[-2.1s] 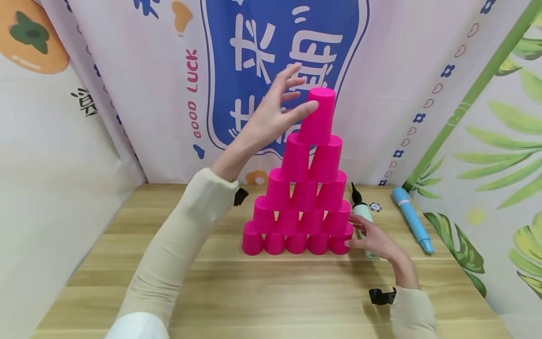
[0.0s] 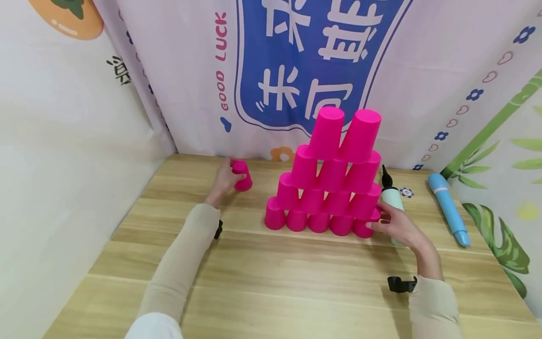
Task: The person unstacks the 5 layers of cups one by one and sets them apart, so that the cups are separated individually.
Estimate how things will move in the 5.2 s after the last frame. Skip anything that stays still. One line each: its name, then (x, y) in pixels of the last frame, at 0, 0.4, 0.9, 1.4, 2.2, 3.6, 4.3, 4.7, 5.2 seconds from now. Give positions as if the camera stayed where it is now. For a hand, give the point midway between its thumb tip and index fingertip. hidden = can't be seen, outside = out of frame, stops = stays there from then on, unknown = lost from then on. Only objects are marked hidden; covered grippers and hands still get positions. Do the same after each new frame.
pink plastic cup: (327, 133) (327, 133) (327, 133) (327, 133) (216, 146) (221, 176) stops
pink plastic cup: (361, 136) (361, 136) (361, 136) (361, 136) (361, 136) (361, 136) (362, 135) (360, 131) (238, 124)
left hand: (234, 168) (235, 160) (313, 108) (320, 123) (208, 140) (298, 111) (354, 127) (350, 122) (231, 118)

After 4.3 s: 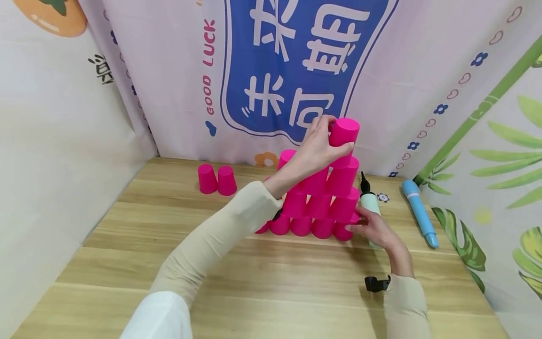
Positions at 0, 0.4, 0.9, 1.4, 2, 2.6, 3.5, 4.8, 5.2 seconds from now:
pink plastic cup: (342, 141) (340, 137) (225, 128) (187, 188) (188, 188) (178, 187) stops
pink plastic cup: (287, 160) (287, 160) (287, 160) (287, 160) (287, 160) (287, 160) (221, 174) (215, 195) (215, 195)
left hand: (335, 133) (332, 129) (218, 121) (176, 180) (175, 177) (275, 155) (217, 160) (221, 169) (305, 159)

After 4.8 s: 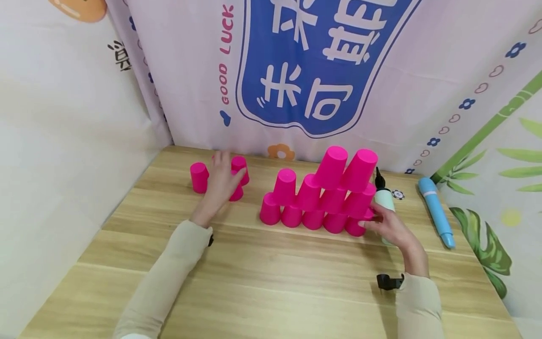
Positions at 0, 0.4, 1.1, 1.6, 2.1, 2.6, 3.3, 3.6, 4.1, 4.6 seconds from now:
pink plastic cup: (331, 168) (331, 168) (317, 152) (217, 152) (209, 186) stops
pink plastic cup: (360, 170) (360, 170) (360, 170) (360, 170) (360, 170) (360, 170) (360, 170) (361, 169) (356, 161) (229, 148)
left hand: (235, 160) (324, 152) (312, 144) (209, 144) (201, 177) (201, 181) (341, 158) (354, 158) (351, 156) (225, 144)

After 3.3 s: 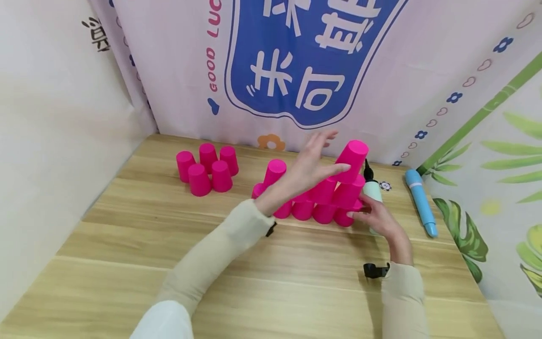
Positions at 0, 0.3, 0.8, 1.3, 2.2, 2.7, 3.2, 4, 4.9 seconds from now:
pink plastic cup: (350, 161) (351, 161) (347, 153) (217, 138) (173, 181) stops
pink plastic cup: (274, 173) (274, 173) (274, 173) (274, 173) (274, 173) (274, 173) (274, 173) (241, 169) (214, 192)
left hand: (333, 151) (346, 151) (342, 148) (214, 134) (163, 175) (165, 171) (264, 162) (243, 159) (209, 182)

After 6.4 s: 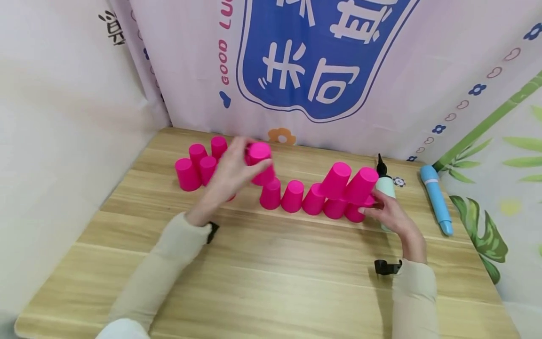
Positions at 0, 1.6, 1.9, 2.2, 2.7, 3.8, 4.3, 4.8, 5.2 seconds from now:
pink plastic cup: (261, 164) (199, 189) stops
pink plastic cup: (335, 181) (335, 181) (335, 181) (335, 181) (331, 177) (219, 201) stops
left hand: (256, 154) (203, 166) (281, 164) (332, 172) (328, 169) (212, 193) (227, 189) (357, 176) (359, 177)

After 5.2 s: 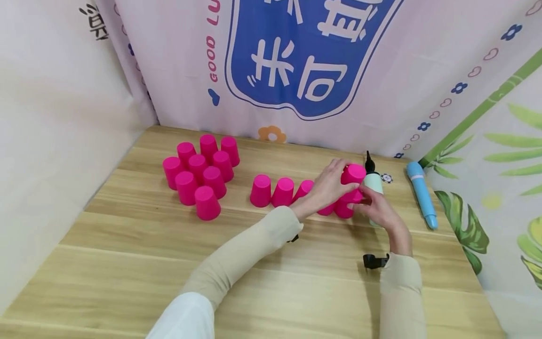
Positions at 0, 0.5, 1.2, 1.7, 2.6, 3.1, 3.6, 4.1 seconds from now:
pink plastic cup: (351, 181) (288, 159) (152, 179) (162, 188) stops
pink plastic cup: (261, 190) (261, 190) (261, 190) (261, 190) (261, 190) (255, 187) (242, 180) (243, 179)
left hand: (347, 174) (282, 154) (138, 170) (150, 180) (259, 175) (252, 176) (237, 168) (243, 166)

